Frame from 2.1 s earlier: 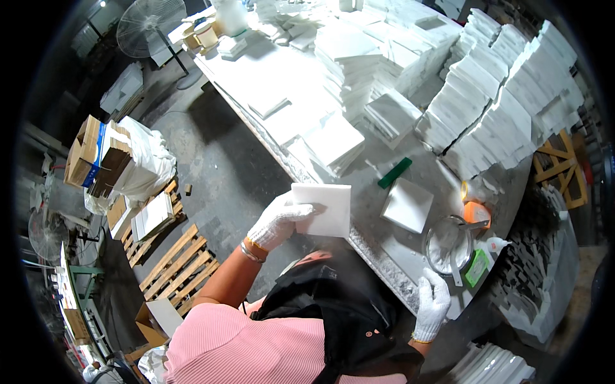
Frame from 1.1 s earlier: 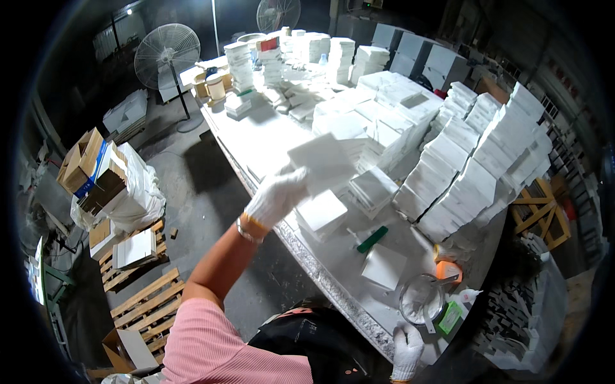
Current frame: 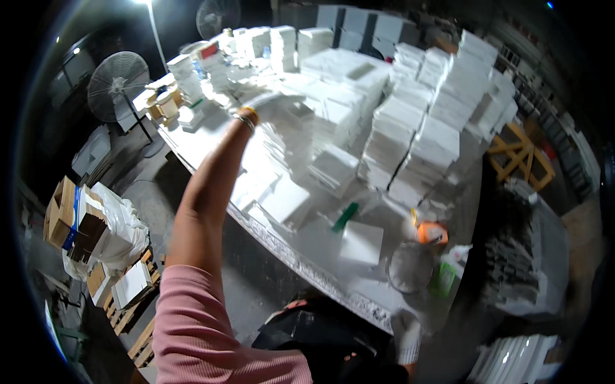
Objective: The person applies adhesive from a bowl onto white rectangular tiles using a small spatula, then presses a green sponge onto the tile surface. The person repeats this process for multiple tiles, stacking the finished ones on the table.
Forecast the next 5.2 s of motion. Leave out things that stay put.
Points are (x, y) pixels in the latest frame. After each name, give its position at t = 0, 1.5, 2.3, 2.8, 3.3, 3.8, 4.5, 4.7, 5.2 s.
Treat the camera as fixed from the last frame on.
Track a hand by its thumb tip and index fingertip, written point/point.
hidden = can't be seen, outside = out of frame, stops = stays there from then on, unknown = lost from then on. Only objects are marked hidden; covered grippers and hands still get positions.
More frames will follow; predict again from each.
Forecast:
white square tile: (362, 242) (368, 253) (391, 313) (382, 313) (379, 303) (380, 302) (377, 315) (377, 315) (376, 309)
left hand: (299, 126)/(302, 98) (360, 271)/(382, 233) (363, 300)/(370, 283) (370, 303)/(378, 303) (366, 292)/(374, 291) (362, 285)/(374, 288) (358, 294)/(364, 296) (360, 291)/(363, 298) (347, 274)/(372, 293)
right hand: (394, 316)/(397, 316) (387, 299)/(389, 289) (390, 329)/(394, 321) (392, 325)/(391, 319) (374, 338)/(386, 315) (379, 334)/(387, 316) (410, 308)/(410, 297) (426, 305)/(416, 299) (397, 315)/(397, 310)

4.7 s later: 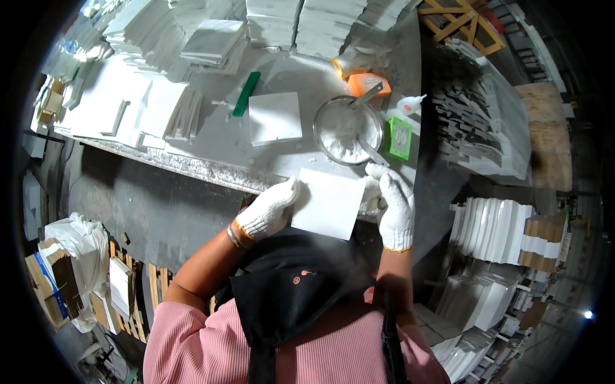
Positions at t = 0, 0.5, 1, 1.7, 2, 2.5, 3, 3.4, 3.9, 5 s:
white square tile: (328, 204) (325, 194) (273, 157) (136, 8) (131, 10) stops
white square tile: (275, 117) (275, 117) (275, 117) (275, 117) (275, 117) (275, 118) (298, 183) (333, 197) (337, 201) (334, 206)
left hand: (294, 180)/(301, 187) (271, 163)/(312, 176) (245, 169)/(260, 141) (120, 10)/(122, 15) (132, 16)/(123, 7) (274, 145)/(276, 89) (306, 210)/(314, 146) (327, 200)/(332, 163) (316, 202)/(325, 179) (326, 221)/(334, 197)
right hand: (386, 177)/(370, 170) (353, 196)/(351, 189) (337, 180)/(328, 172) (353, 196)/(345, 189) (352, 196)/(343, 190) (352, 209)/(341, 198) (340, 195)/(334, 186) (343, 205)/(340, 193) (356, 211)/(353, 202) (330, 177)/(356, 144)

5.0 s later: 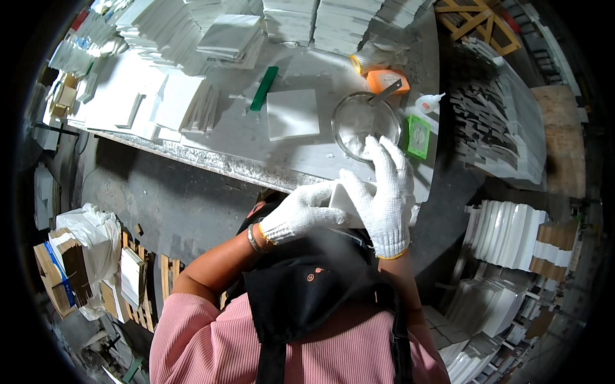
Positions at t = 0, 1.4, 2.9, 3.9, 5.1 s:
white square tile: (352, 203) (374, 185) (339, 172) (340, 169) (340, 167)
small metal spatula: (391, 153) (391, 153) (380, 144) (385, 144) (385, 139)
left hand: (343, 218)/(352, 194) (347, 221)/(358, 195) (332, 171)/(336, 156) (335, 168)/(338, 153) (333, 165)/(340, 152)
right hand: (348, 174)/(375, 141) (395, 201)/(393, 190) (396, 154)/(391, 144) stops

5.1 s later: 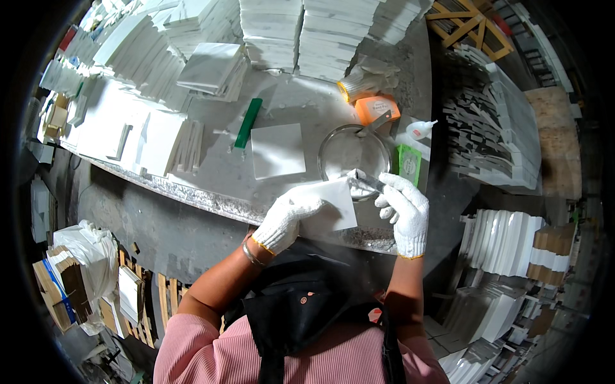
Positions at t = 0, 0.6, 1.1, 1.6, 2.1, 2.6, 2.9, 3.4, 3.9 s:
small metal spatula: (371, 180) (373, 180) (366, 183) (368, 194) stops
small white glue bottle: (419, 130) (419, 130) (419, 130) (425, 130) (430, 160) (389, 193) (384, 195) stops
right hand: (390, 188)/(383, 178) (392, 191)/(388, 177) (382, 181)/(387, 169) (423, 133)/(440, 121) (421, 164)/(424, 151) (381, 203)/(388, 185) (376, 205)/(382, 187) stops

